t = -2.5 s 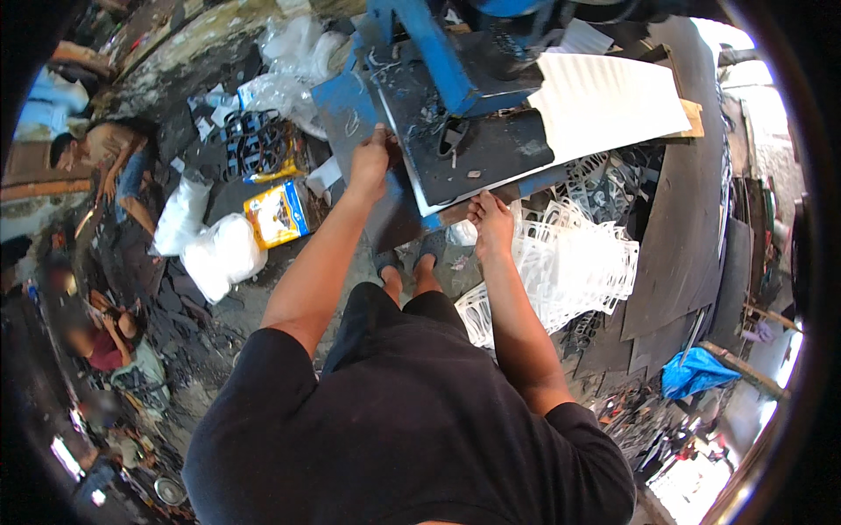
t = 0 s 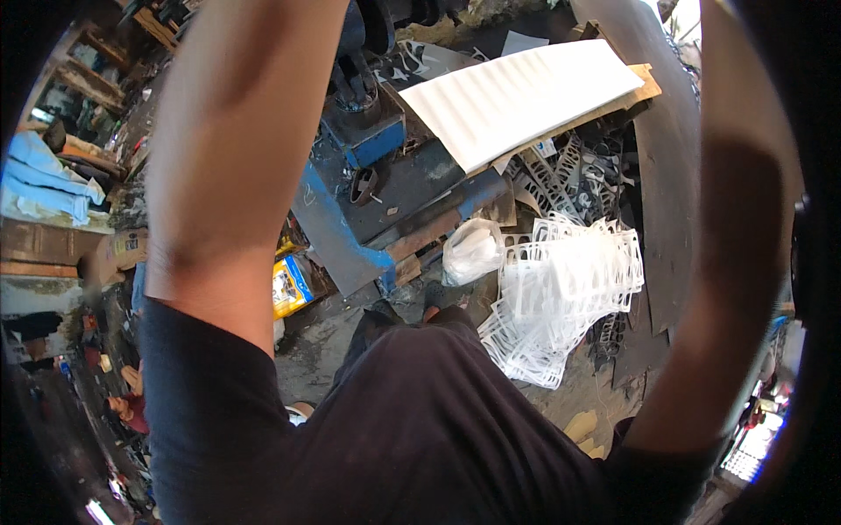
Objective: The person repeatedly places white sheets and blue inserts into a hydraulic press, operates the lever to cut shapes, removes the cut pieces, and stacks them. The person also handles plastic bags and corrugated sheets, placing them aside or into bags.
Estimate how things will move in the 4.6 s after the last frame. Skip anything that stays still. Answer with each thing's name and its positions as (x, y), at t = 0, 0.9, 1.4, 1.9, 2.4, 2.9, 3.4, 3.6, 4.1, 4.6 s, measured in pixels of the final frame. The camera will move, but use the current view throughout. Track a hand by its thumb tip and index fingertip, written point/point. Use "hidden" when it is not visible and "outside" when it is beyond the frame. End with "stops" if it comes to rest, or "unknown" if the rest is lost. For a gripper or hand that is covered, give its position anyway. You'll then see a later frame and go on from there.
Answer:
long stack of white foam sheets: (493, 112) (478, 130) (466, 155) stops
blue sole-shaped cutting die: hidden hidden (347, 227) (323, 231) (366, 230) (449, 225) (474, 251) (439, 262) (433, 291) (490, 253)
white foam sole cutouts: hidden hidden (340, 230) (321, 221) (335, 231) (429, 221) (496, 230) (498, 234) (475, 243) hidden
left hand: outside (403, 234)/(387, 223) (338, 217)/(334, 232) (295, 231)/(320, 235) (326, 234)/(297, 221) (442, 262)/(411, 200) (485, 269)/(466, 217) (468, 269)/(438, 226) (462, 291)/(435, 248) (463, 304)/(435, 256)

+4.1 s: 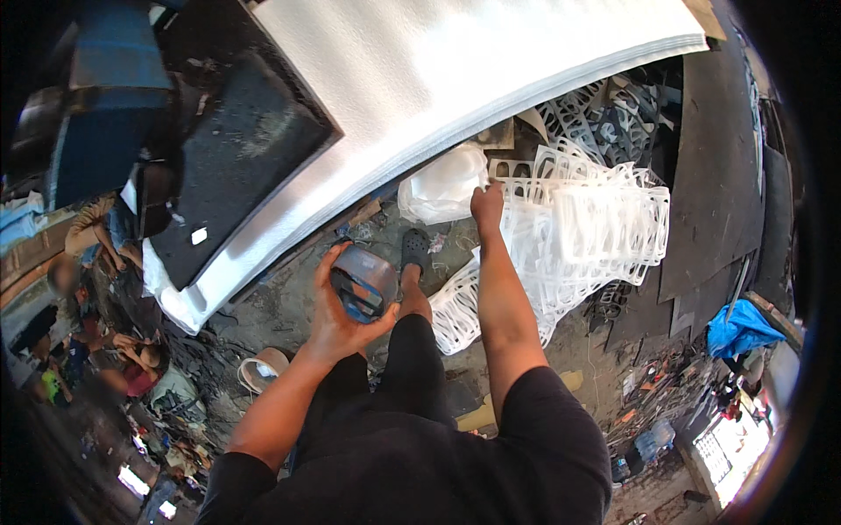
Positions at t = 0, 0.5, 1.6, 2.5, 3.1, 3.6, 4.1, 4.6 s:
long stack of white foam sheets: (381, 112) (381, 112) (421, 127) (442, 86) (433, 41) (427, 60) (419, 56) (442, 40)
blue sole-shaped cutting die: (361, 282) (348, 357) (149, 249) (169, 249) (209, 276) stops
left hand: (390, 308)/(334, 248) (334, 418)/(240, 378) (211, 239)/(221, 221) (208, 234)/(220, 216) (211, 213)/(222, 196) (214, 217)/(224, 193) (215, 227)/(217, 215) (174, 137)/(173, 124)
right hand: (475, 187)/(486, 180) (454, 351)/(395, 276) (200, 282)/(184, 241) (237, 292)/(246, 252) (455, 95)/(497, 120) (491, 77)/(497, 110) (493, 74)/(513, 101) (308, 246)/(307, 242)

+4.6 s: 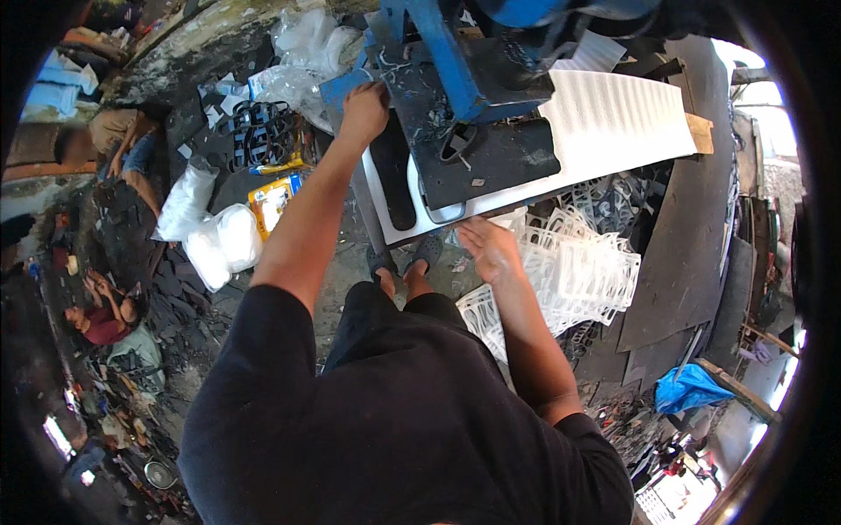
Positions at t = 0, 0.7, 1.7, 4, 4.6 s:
long stack of white foam sheets: (565, 138) (576, 145) (573, 111) (644, 149) (644, 149)
left hand: (387, 94)/(385, 84) (391, 101)/(390, 97) (393, 97)/(423, 112) (689, 150)/(711, 105) (419, 202)/(421, 179)
right hand: (474, 220)/(469, 218) (481, 214)/(476, 211) (499, 187)/(492, 181) unknown

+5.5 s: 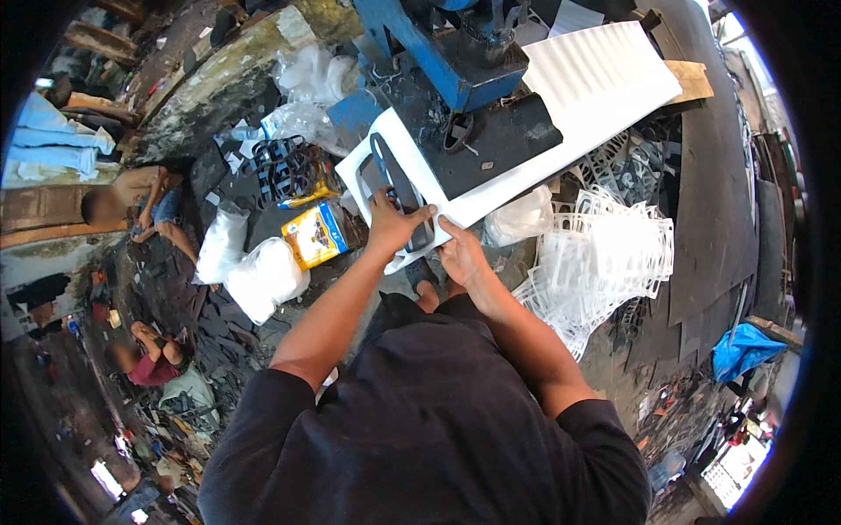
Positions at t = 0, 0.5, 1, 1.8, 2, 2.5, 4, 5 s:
long stack of white foam sheets: (559, 118) (564, 122) (561, 108) (574, 127) stops
blue sole-shaped cutting die: (398, 190) (371, 214) (339, 245) (453, 205) (482, 219) (563, 261) (491, 239) (484, 245)
white foam sole cutouts: hidden (343, 198) (314, 208) (453, 208) (494, 224) (592, 247) (524, 199) (520, 213)
left hand: (430, 209)/(388, 191) (322, 223)/(342, 200) (294, 240)/(317, 213) (436, 259)/(404, 206) (488, 267)/(465, 187) (562, 281)/(565, 227) (501, 241)/(494, 221) (494, 246)/(488, 221)
right hand: (444, 219)/(438, 210) (455, 210)/(448, 210) (465, 215)/(464, 212) (438, 197)/(483, 161) (481, 232)/(506, 197) (583, 250)/(580, 240) (514, 204)/(519, 204) (541, 219)/(546, 218)

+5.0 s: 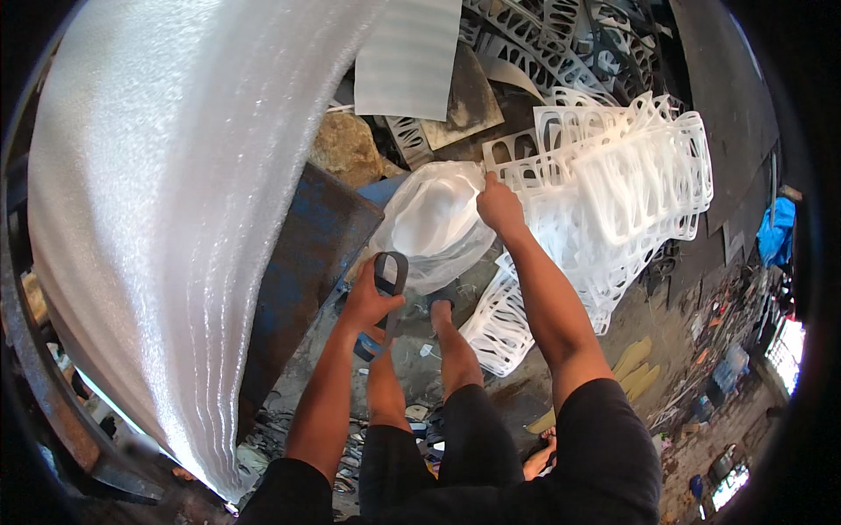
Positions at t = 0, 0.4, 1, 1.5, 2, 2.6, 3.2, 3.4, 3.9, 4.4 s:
long stack of white foam sheets: (171, 184) (171, 184) (171, 184) (312, 38) (318, 19) (220, 29) (244, 23) (180, 56) (283, 5) outside
blue sole-shaped cutting die: (381, 302) (379, 283) (415, 348) hidden outside (132, 391) (136, 393) (141, 406) (141, 406) (136, 374)
translucent plastic bag: (434, 226) (431, 210) (412, 257) stops
left hand: (400, 296)/(379, 250) (400, 278)/(381, 233) (434, 397)/(369, 359) (194, 405)/(186, 386) (187, 391)/(187, 371) (156, 403)/(163, 403) (162, 397)/(167, 391) (166, 389)/(170, 391) (161, 388)/(164, 386) (150, 342)/(155, 328)
right hand: (479, 193)/(489, 182) (467, 168)/(476, 145) (462, 358)/(435, 351) unknown

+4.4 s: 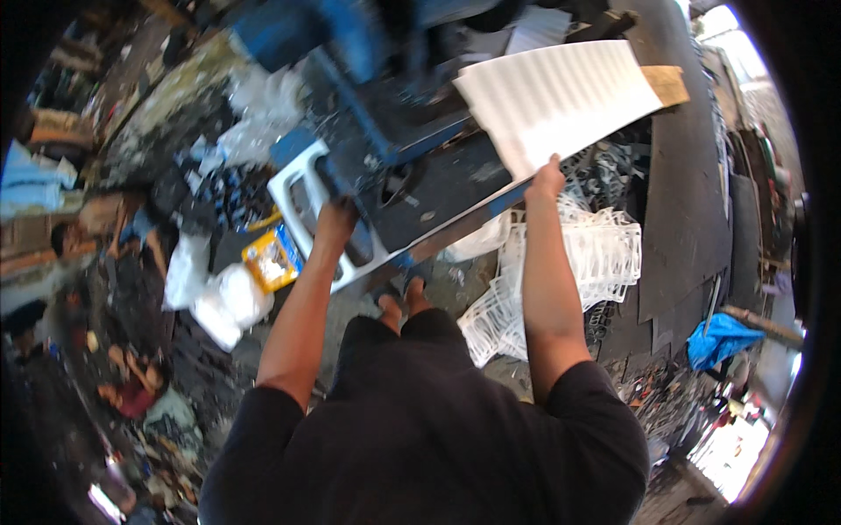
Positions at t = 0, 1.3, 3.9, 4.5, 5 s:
long stack of white foam sheets: (519, 125) (530, 125) (539, 109) stops
left hand: (345, 198)/(348, 194) (331, 145)/(333, 138) (613, 238)/(601, 224) unknown
right hand: (549, 154)/(538, 163) (395, 251)/(419, 238) (566, 246)/(613, 243) unknown

